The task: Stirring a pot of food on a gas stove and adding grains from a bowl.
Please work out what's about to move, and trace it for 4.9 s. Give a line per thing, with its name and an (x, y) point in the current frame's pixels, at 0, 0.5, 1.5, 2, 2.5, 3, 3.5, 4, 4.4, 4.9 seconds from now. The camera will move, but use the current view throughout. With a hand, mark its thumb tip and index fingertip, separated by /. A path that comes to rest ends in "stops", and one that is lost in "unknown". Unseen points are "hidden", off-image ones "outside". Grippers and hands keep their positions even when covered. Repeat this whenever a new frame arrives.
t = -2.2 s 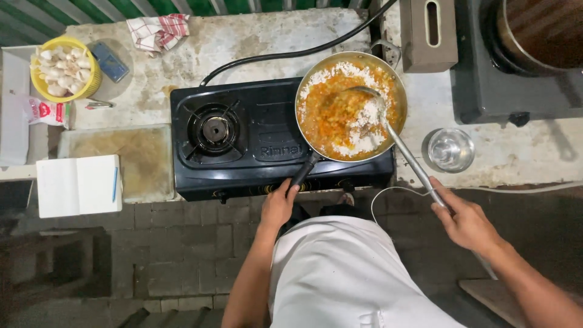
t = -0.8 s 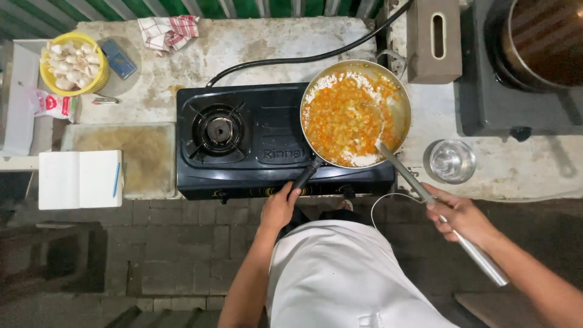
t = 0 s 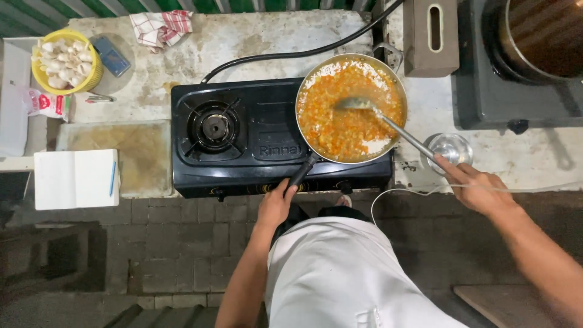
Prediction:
long metal ladle: (414, 142) (430, 159) (425, 141) (405, 147) (395, 134) (392, 126) (409, 145) (408, 142) (397, 135) (420, 126)
right hand: (452, 182)/(439, 157) (461, 191)/(448, 166) (454, 178)/(447, 150) (438, 197)/(432, 167) (429, 166)/(415, 145) (418, 158)/(404, 133) (438, 184)/(431, 156) (420, 176)/(419, 154) (425, 181)/(418, 155) (451, 165)/(435, 139)

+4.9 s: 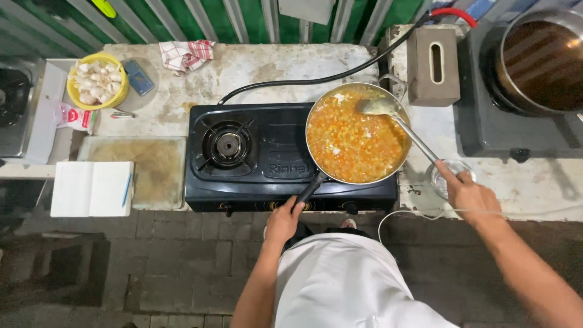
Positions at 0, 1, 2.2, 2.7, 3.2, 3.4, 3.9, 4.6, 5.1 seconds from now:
long metal ladle: (424, 149) (412, 138) (385, 154) (398, 187) (404, 164) (392, 177) (389, 170) (397, 166) (416, 162)
right hand: (455, 188)/(439, 163) (449, 169)/(424, 146) (408, 185)/(397, 167) (430, 223)/(420, 201) (412, 192)/(412, 174) (407, 202)/(402, 184) (401, 212)/(402, 193) (408, 217)/(411, 196) (423, 197)/(425, 178)

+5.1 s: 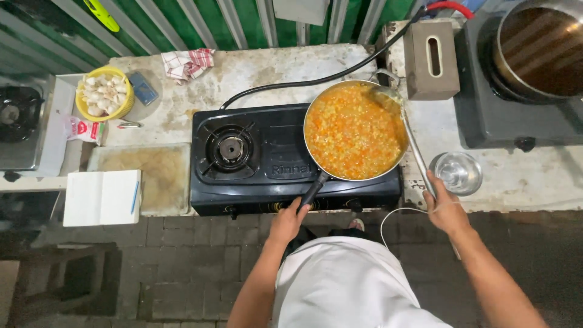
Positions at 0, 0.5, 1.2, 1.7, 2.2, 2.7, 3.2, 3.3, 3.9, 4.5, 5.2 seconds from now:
long metal ladle: (417, 157) (395, 173) (393, 169) (415, 160) (396, 186) (389, 171) (396, 167) (408, 161) (405, 191) (423, 162) (396, 185)
right hand: (426, 192)/(427, 172) (408, 216)/(408, 200) (404, 212)/(407, 195) (421, 199)/(425, 179) (416, 207)/(410, 191) (409, 221)/(408, 203) (416, 207)/(414, 195) (424, 205)/(426, 193) (428, 241)/(424, 216) (432, 197)/(434, 175) (419, 237)/(417, 215)

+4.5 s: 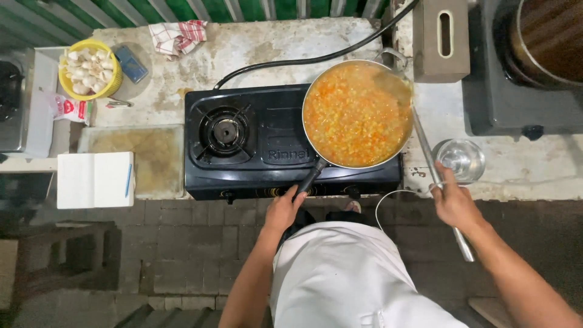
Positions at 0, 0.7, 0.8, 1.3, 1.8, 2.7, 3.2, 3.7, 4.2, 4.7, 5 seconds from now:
long metal ladle: (426, 150) (397, 174) (402, 173) (398, 151) (381, 161) (405, 175) (389, 135) (413, 172) (395, 153) (401, 151) (406, 149)
left hand: (303, 194)/(296, 186) (302, 193)/(297, 186) (303, 193)/(297, 186) (303, 194)/(297, 186) (303, 192)/(295, 186) (266, 243)/(270, 242) unknown
right hand: (434, 187)/(436, 164) (418, 227)/(416, 205) (425, 230)/(424, 205) (422, 191)/(418, 170) (405, 193)/(397, 173) (428, 209)/(420, 188) (420, 171)/(404, 146) (439, 210)/(433, 189) (415, 198)/(413, 177) (417, 191)/(418, 167) (417, 189)/(419, 166)

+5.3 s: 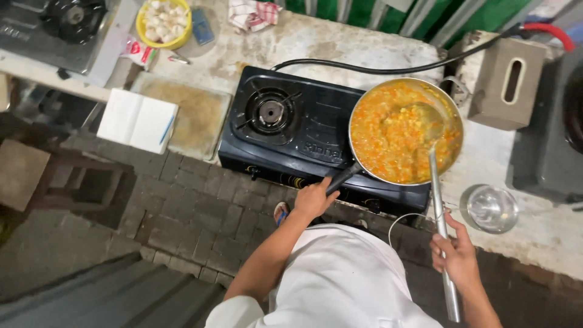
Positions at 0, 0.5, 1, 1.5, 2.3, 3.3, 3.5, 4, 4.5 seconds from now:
long metal ladle: (436, 191) (457, 168) (434, 202) (426, 163) (440, 183) (435, 200) (448, 198) (459, 168) (465, 187)
black stove knob: (373, 206) (373, 206) (373, 206) (373, 206) (373, 206) (373, 206) (373, 206) (378, 203) (387, 203)
left hand: (338, 193)/(330, 181) (338, 193)/(329, 180) (338, 193)/(330, 181) (338, 194)/(330, 180) (323, 173)/(320, 159) (326, 173)/(320, 157) (346, 189)/(336, 188) (382, 209)/(381, 218) (382, 216)/(386, 218)
right hand: (437, 237)/(444, 215) (460, 214)/(466, 188) (446, 227)/(445, 214) (429, 208)/(433, 185) (446, 227)/(449, 203) (443, 247)/(447, 225) (446, 242)/(456, 221) (460, 207)/(476, 186) (445, 217)/(452, 194)

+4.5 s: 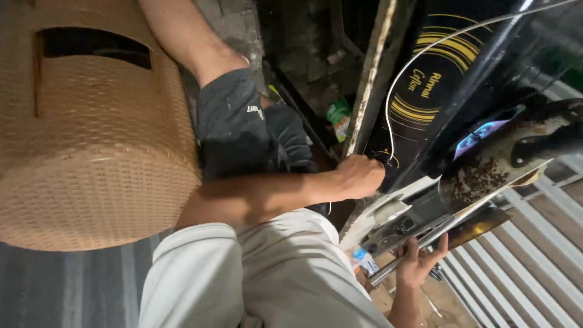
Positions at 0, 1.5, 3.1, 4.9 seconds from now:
long metal ladle: (442, 228) (489, 245) outside outside
black stove knob: (386, 169) (372, 155) stops
left hand: (370, 177)/(369, 180) (409, 175)/(387, 138) unknown
right hand: (414, 237)/(443, 233) (417, 233)/(441, 230) (233, 90)/(218, 98) unknown

